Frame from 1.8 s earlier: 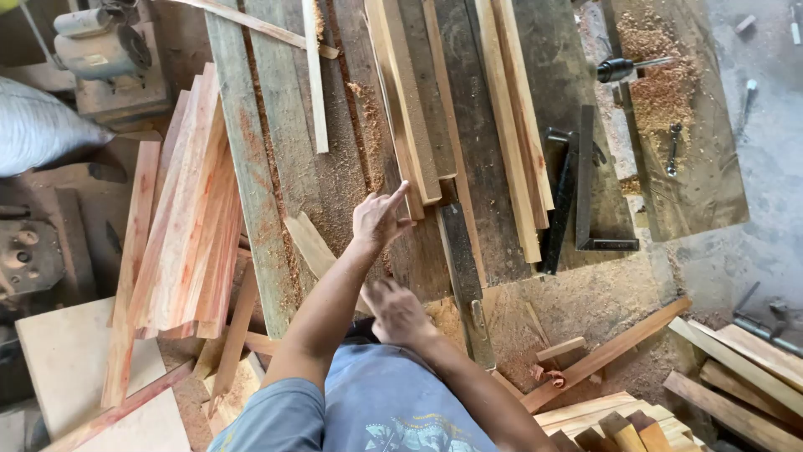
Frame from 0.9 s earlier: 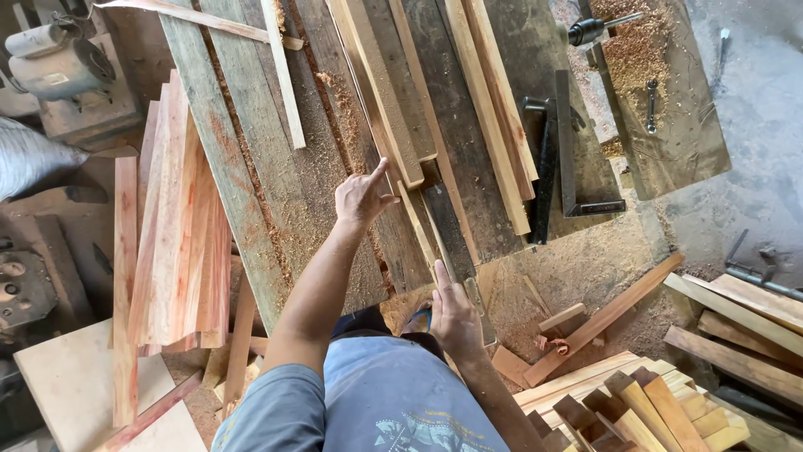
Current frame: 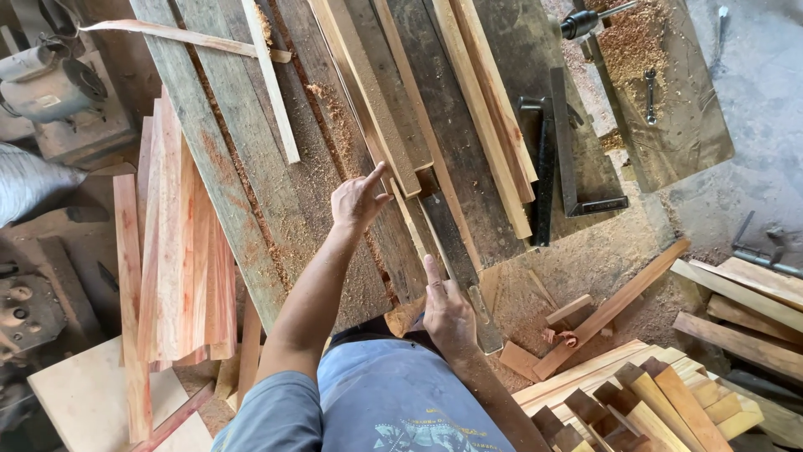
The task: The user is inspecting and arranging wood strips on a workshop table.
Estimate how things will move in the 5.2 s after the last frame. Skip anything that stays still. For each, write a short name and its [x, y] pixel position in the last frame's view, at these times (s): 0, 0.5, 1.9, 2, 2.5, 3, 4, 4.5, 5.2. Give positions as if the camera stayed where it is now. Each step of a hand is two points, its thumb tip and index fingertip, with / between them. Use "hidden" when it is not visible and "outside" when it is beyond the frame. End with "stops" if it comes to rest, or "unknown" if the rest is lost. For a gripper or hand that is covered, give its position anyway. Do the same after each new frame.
curved wooden push stick: [415, 236] [414, 230] [397, 212] [396, 207] [394, 202] [388, 196] [383, 190] stops
pale wood strip: [358, 100] [355, 95] [345, 64] [345, 61] [345, 54] [338, 43] [332, 31] [327, 23] [325, 21]
left hand: [391, 199]/[383, 162] [391, 196]/[382, 157] [300, 33]/[332, 26] [302, 33]/[334, 27] [301, 37]/[334, 21] [304, 29]/[330, 16] [325, 25]/[328, 7] [321, 19]/outside [319, 23]/[320, 0]
right hand: [429, 289]/[431, 258] [426, 285]/[430, 254] [406, 268]/[405, 237] [402, 262]/[403, 227] [400, 255]/[399, 224] [394, 248]/[393, 218] [387, 240]/[388, 209] [387, 236]/[389, 208] [383, 232]/[384, 202]

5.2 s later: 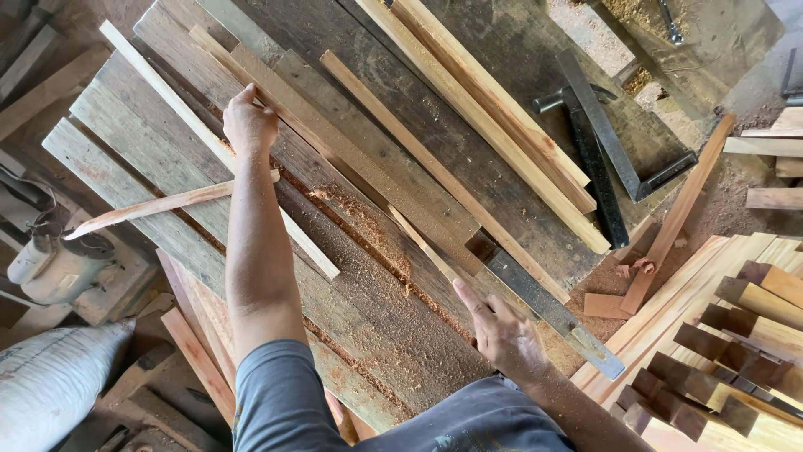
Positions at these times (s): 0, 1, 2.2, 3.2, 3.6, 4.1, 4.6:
curved wooden push stick: [434, 256] [365, 186] [417, 340] [411, 320] stops
pale wood strip: [289, 119] [236, 68] [216, 55] [580, 307] [607, 363] [547, 317] [525, 311]
left hand: [267, 109]/[254, 82] [281, 124]/[285, 133] [257, 84]/[252, 96] [519, 373]/[501, 355] [518, 415]/[499, 399] [494, 339]/[476, 316] [500, 293]/[484, 281]
right hand: [472, 309]/[463, 285] [397, 226]/[371, 195] [469, 395]/[449, 353] [671, 261]/[693, 237] [707, 324]/[719, 313] [615, 378]/[615, 355] [582, 365]/[578, 339]

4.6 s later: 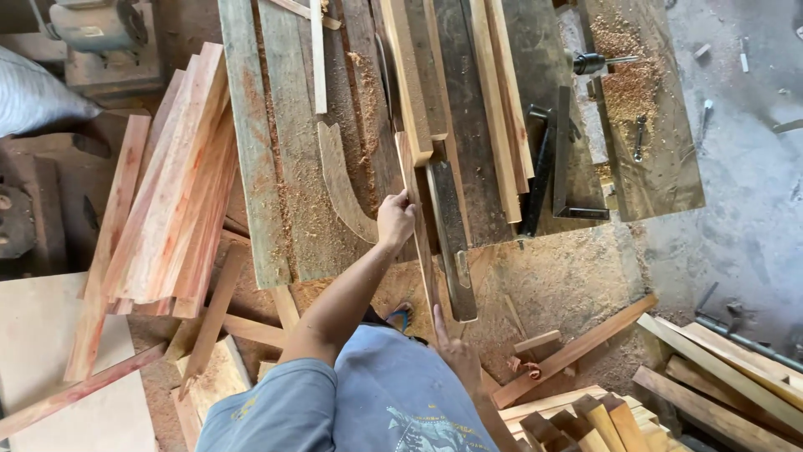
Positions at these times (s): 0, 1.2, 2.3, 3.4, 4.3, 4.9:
pale wood strip: [420, 239] [428, 270] [423, 240] [419, 231] [416, 222] [415, 213]
left hand: [413, 204]/[408, 191] [392, 169]/[397, 191] [427, 245]/[411, 202] [414, 191]/[405, 167] [411, 184]/[405, 172] [409, 175]/[404, 164]
right hand: [433, 332]/[445, 299] [453, 384]/[469, 360] [450, 361]/[467, 327] [433, 352]/[439, 322] [432, 342]/[437, 315] [438, 329]/[438, 300]

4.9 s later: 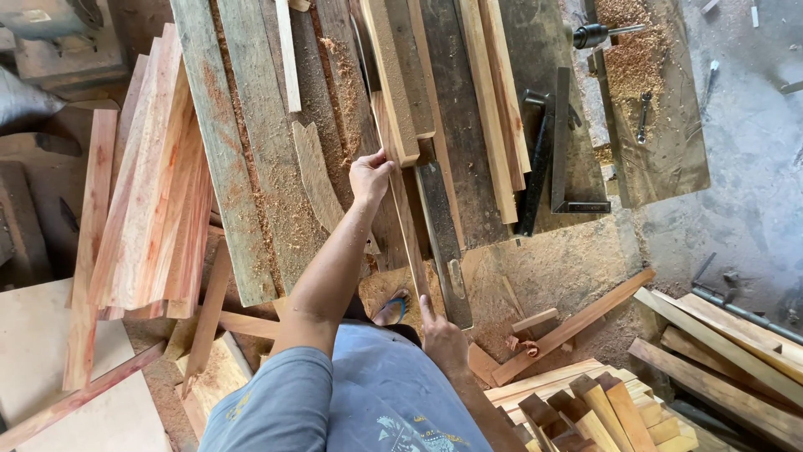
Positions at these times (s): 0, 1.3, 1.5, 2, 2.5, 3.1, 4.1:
pale wood strip: [400, 203] [393, 182] [391, 179] [390, 167] [387, 157] [384, 137] [378, 115]
left hand: [392, 161]/[386, 149] [394, 176]/[385, 165] [393, 170]/[384, 158] [392, 160]/[383, 146] [394, 185]/[388, 176] [390, 163]/[384, 152] [390, 169]/[386, 161]
right hand: [429, 322]/[428, 294] [424, 298]/[419, 277] [423, 293]/[417, 270] [419, 281]/[415, 258] [419, 279]/[413, 249] [413, 257]/[408, 228] [408, 234]/[403, 205]

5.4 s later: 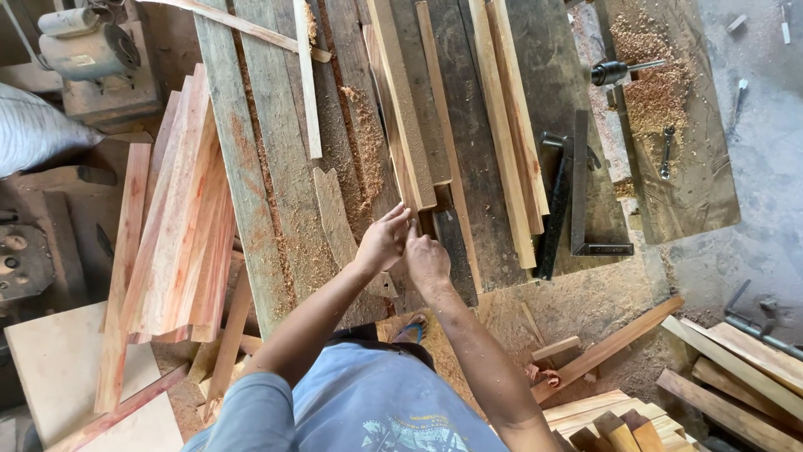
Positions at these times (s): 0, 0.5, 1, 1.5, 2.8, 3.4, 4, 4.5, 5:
curved wooden push stick: [338, 232] [338, 232] [338, 234] [414, 326] [425, 256] [418, 236] [400, 217] [387, 178] [385, 172]
pale wood strip: [390, 129] [391, 128] [392, 128] [389, 125] [387, 116] [385, 93] [370, 44] [360, 15] [359, 10]
left hand: [402, 236]/[409, 211] [407, 250]/[407, 207] [414, 246]/[407, 197] [410, 233]/[405, 184] [403, 217]/[402, 174] [383, 175]/[386, 166] [349, 42]/[343, 45] [362, 36]/[356, 39] [362, 37]/[355, 42]
right hand: [418, 244]/[416, 222] [414, 239]/[416, 215] [366, 315]/[368, 271] [450, 400]/[438, 344] [432, 313]/[440, 282] [424, 291]/[430, 260] [401, 277]/[407, 248] [397, 240]/[394, 206] [390, 232]/[388, 197]

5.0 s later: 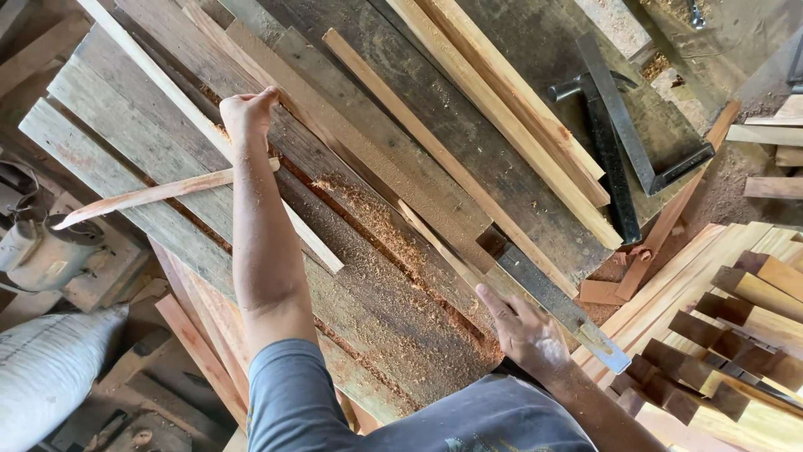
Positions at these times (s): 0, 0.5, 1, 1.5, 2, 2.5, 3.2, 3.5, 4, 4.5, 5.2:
curved wooden push stick: [447, 252] [424, 234] [359, 177] [342, 231] [414, 343] [491, 331] stops
pale wood strip: [295, 107] [262, 87] [206, 47] [185, 29] [189, 11] [251, 66] [715, 183] [788, 216] stops
brown wood strip: [450, 163] [450, 163] [450, 163] [450, 163] [450, 163] [450, 163] [450, 163] [496, 120] [585, 192] [522, 251] [593, 262]
left hand: [276, 88]/[272, 98] [278, 89]/[276, 100] [275, 83]/[273, 92] [261, 83]/[264, 94] [244, 72]/[242, 86] [263, 96]/[251, 99] [615, 176]/[581, 156] [631, 254]/[635, 247] [550, 307]/[524, 293] [520, 259]/[508, 244] [597, 294]/[621, 262]
right hand: [496, 306]/[481, 288] [468, 288]/[451, 264] [401, 226]/[373, 196] [408, 288]/[390, 265] [460, 370]/[443, 357] [578, 248]/[585, 241] [590, 231]/[592, 210] [586, 216]/[592, 186] [677, 307]/[655, 297] [631, 320]/[618, 303] [698, 342]/[668, 310]

